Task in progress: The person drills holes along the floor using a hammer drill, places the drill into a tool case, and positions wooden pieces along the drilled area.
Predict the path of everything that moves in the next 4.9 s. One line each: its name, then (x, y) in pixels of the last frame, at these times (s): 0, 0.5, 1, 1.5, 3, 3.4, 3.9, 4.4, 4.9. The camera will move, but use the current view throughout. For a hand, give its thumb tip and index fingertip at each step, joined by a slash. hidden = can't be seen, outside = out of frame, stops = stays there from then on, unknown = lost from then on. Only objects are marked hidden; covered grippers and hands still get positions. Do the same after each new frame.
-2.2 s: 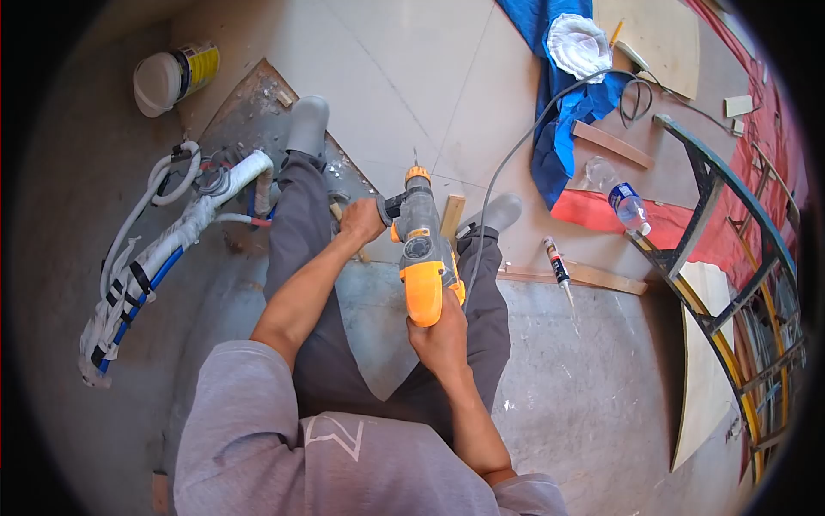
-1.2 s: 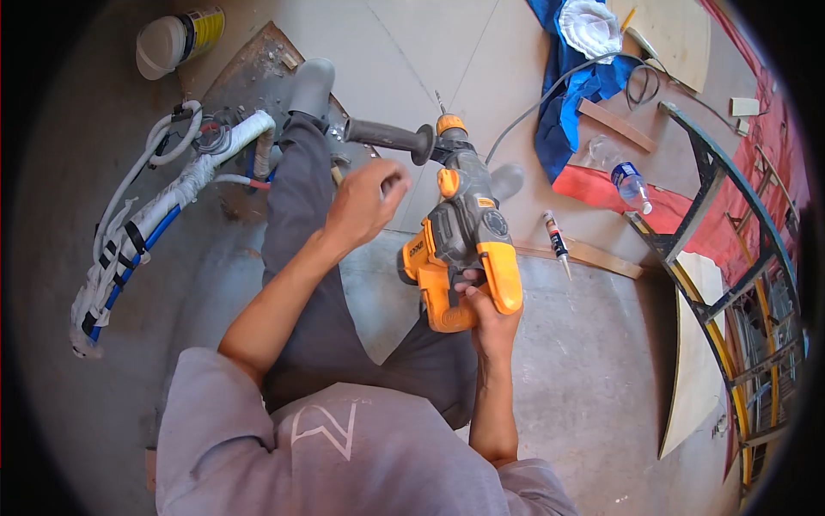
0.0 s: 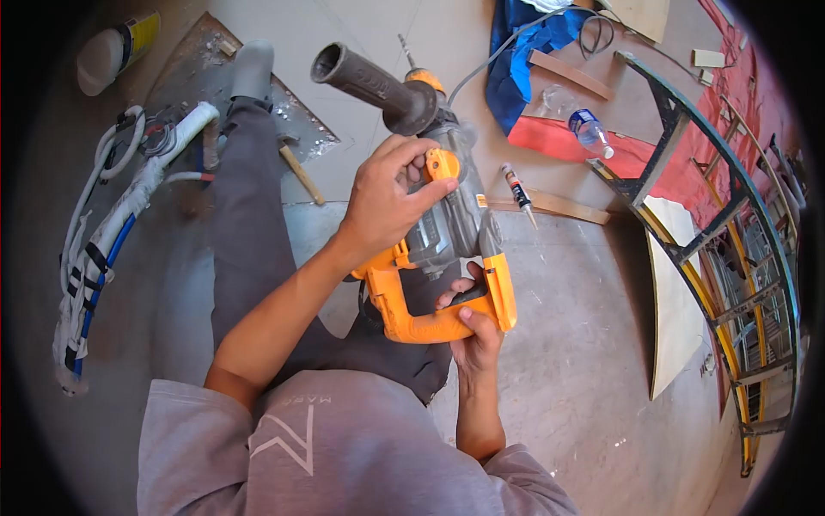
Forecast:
orange and gray hammer drill: (445, 226) (435, 226) (437, 227) (447, 219) (434, 228) (429, 227) (423, 226) (420, 230) (411, 215)
left hand: (449, 185)/(440, 149) (418, 167)/(446, 143) (404, 174)/(409, 155) (425, 223)/(416, 197) (449, 174)/(442, 159) (420, 166)/(430, 158) (417, 168)/(419, 165) (424, 158)/(427, 157) (364, 90)/(372, 82)
right hand: (466, 312)/(472, 263) (455, 299)/(466, 255) (471, 294)/(474, 252) (460, 300)/(470, 257) (474, 309)/(473, 264) (457, 313)/(466, 265) (466, 305)/(467, 257) (467, 303)/(469, 256) (470, 291)/(464, 253)

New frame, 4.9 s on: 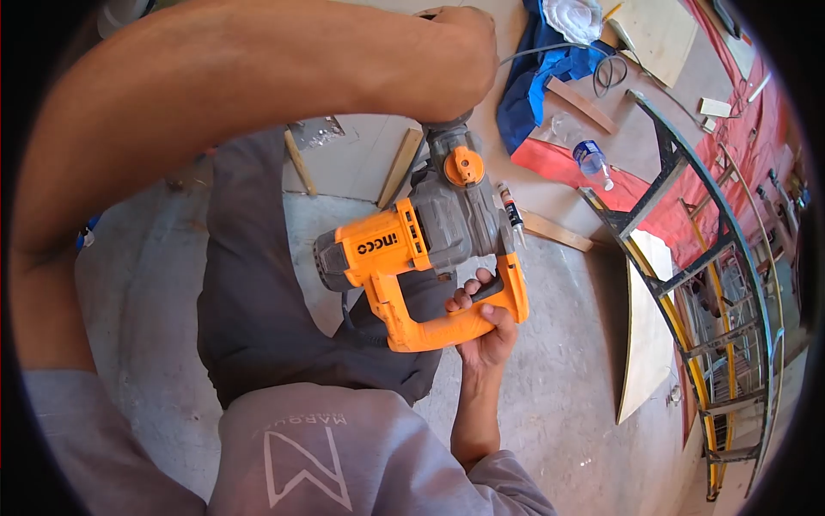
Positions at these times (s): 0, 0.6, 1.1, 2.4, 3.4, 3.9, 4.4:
orange and gray hammer drill: (445, 226) (452, 224) (453, 219) (433, 229) (421, 195) (392, 177) (391, 171)
left hand: (423, 82)/(431, 76) (383, 95)/(388, 90) (362, 90)/(365, 85) (355, 106)/(377, 86) (367, 177)/(354, 166) (351, 160)/(338, 153) (352, 153)/(341, 143)
right hand: (487, 310)/(483, 271) (481, 312)/(480, 301) (460, 321)/(465, 280) (484, 281)/(471, 256) (438, 299)/(444, 254) (392, 236)/(401, 201) (394, 226)/(401, 197)

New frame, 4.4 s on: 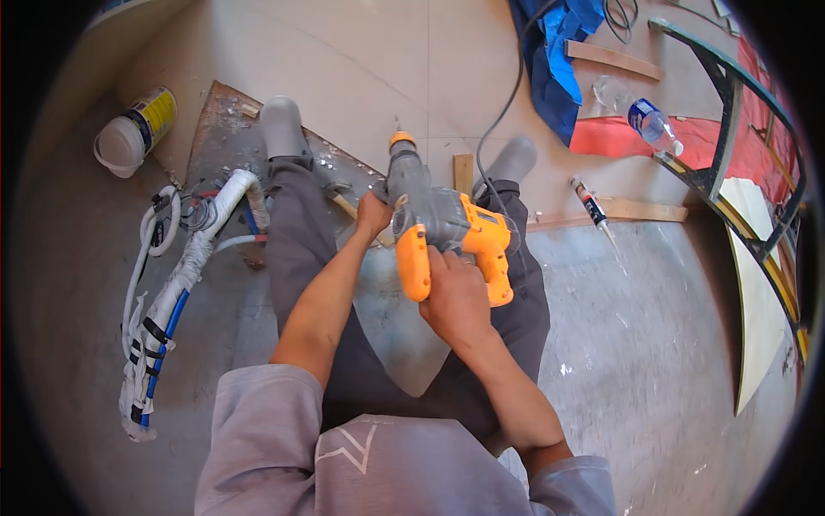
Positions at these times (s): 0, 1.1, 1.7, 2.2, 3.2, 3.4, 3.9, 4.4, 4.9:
orange and gray hammer drill: (432, 217) (425, 179) (406, 168) (400, 163) (419, 170) (402, 160) (403, 159) (421, 165) (421, 165)
left hand: (397, 204)/(385, 197) (397, 174)/(383, 172) unknown
right hand: (432, 286)/(430, 255) (420, 233)/(428, 214) (410, 225)/(420, 209) (405, 218)/(413, 203) (406, 217)/(413, 199) (408, 216)/(414, 198) (413, 215)/(418, 197) (412, 209)/(420, 188) (410, 209)/(416, 188)

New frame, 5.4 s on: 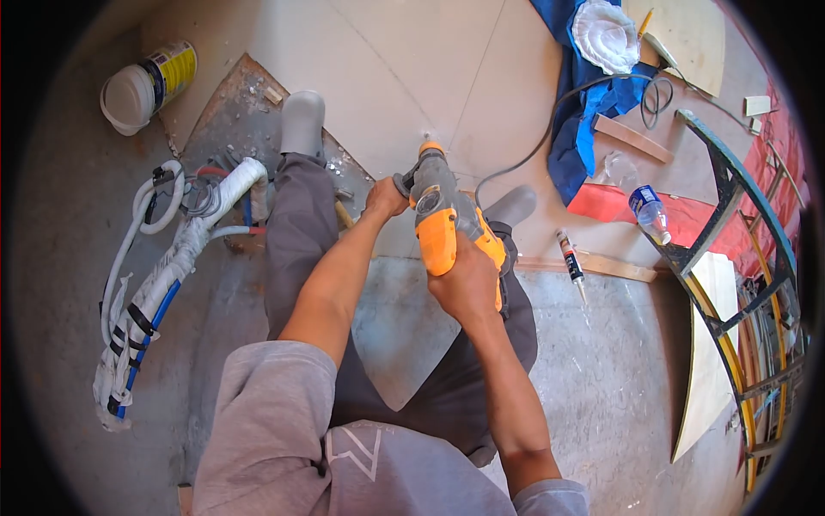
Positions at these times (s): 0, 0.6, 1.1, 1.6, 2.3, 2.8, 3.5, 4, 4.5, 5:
orange and gray hammer drill: (443, 210) (456, 303) (367, 434) (415, 226) (414, 154) (410, 147) (497, 198) (427, 150) (426, 149) (402, 139)
left hand: (411, 193)/(396, 189) (401, 267)/(388, 262) (316, 316)/(309, 291) (352, 201)/(355, 200) (372, 150)/(385, 155) (378, 149)/(382, 152) (466, 212)/(458, 209) (408, 157)/(401, 161) (402, 154)/(393, 157) (380, 139)/(372, 139)
right hand: (438, 260)/(447, 246) (465, 412)/(476, 368) outside (389, 394)/(382, 376) (378, 205)/(371, 186) (365, 196)/(357, 174) (474, 301)/(462, 238) (402, 221)/(395, 178) (402, 219)/(390, 191) (369, 200)/(359, 179)

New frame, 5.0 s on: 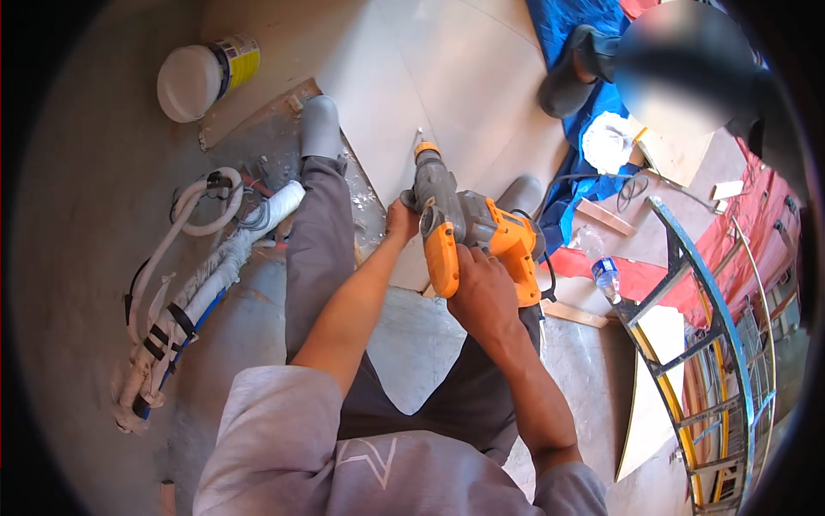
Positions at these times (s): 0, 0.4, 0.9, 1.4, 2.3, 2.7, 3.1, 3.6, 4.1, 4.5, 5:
orange and gray hammer drill: (462, 222) (509, 309) (528, 398) (465, 411) (492, 375) (489, 352) (480, 336) (471, 318) (478, 319) (478, 317) (475, 313)
left hand: (428, 204)/(418, 200) (464, 293)/(454, 290) (483, 355)/(477, 343) (431, 374)/(426, 361) (448, 358)/(440, 341) (455, 333)/(449, 316) (442, 320)/(438, 299) (433, 297)/(427, 283) (444, 304)/(439, 286) (443, 300)/(438, 284) (439, 295)/(434, 281)
right hand: (463, 277)/(462, 264) (526, 384)/(527, 360) (521, 489)/(524, 478) (452, 486)/(457, 474) (495, 425)/(498, 422) (491, 395)/(495, 389) (491, 375)/(494, 374) (483, 358)/(486, 356) (483, 354)/(486, 352) stops

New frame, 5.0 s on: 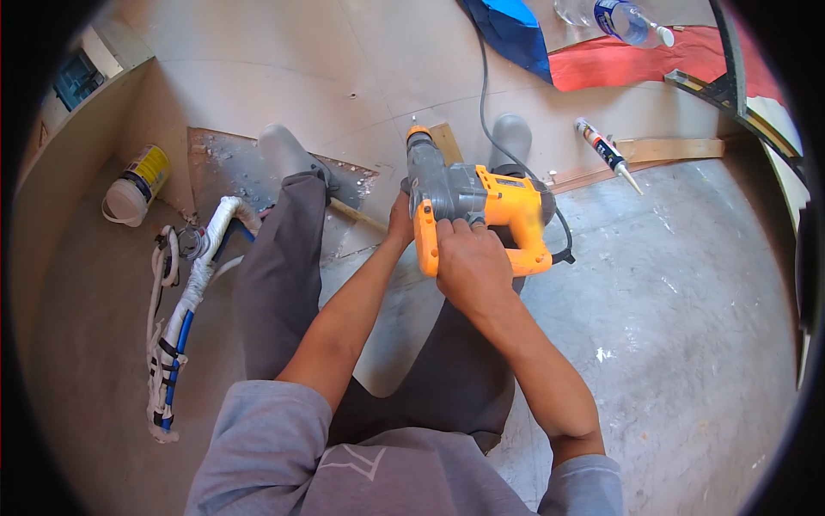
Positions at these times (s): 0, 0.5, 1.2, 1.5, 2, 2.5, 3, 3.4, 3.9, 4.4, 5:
orange and gray hammer drill: (462, 197) (466, 208) (458, 191) (457, 190) (455, 191) (455, 191) (452, 161) (437, 165) (446, 165) (438, 172) (428, 173)
left hand: (426, 204)/(417, 191) (431, 208)/(422, 194) (423, 197)/(413, 187) (422, 197)/(412, 188) (417, 198)/(408, 189) (416, 199)/(407, 189) (428, 176)/(416, 175) (418, 181)/(409, 176) stops
right hand: (454, 252)/(450, 238) (462, 263)/(459, 254) (454, 254)/(449, 235) (451, 244)/(448, 233) (448, 252)/(444, 232) (448, 251)/(446, 234) (462, 209)/(461, 187) (439, 217)/(445, 200) (448, 214)/(451, 198) (433, 232)/(433, 208) (413, 236)/(416, 210)

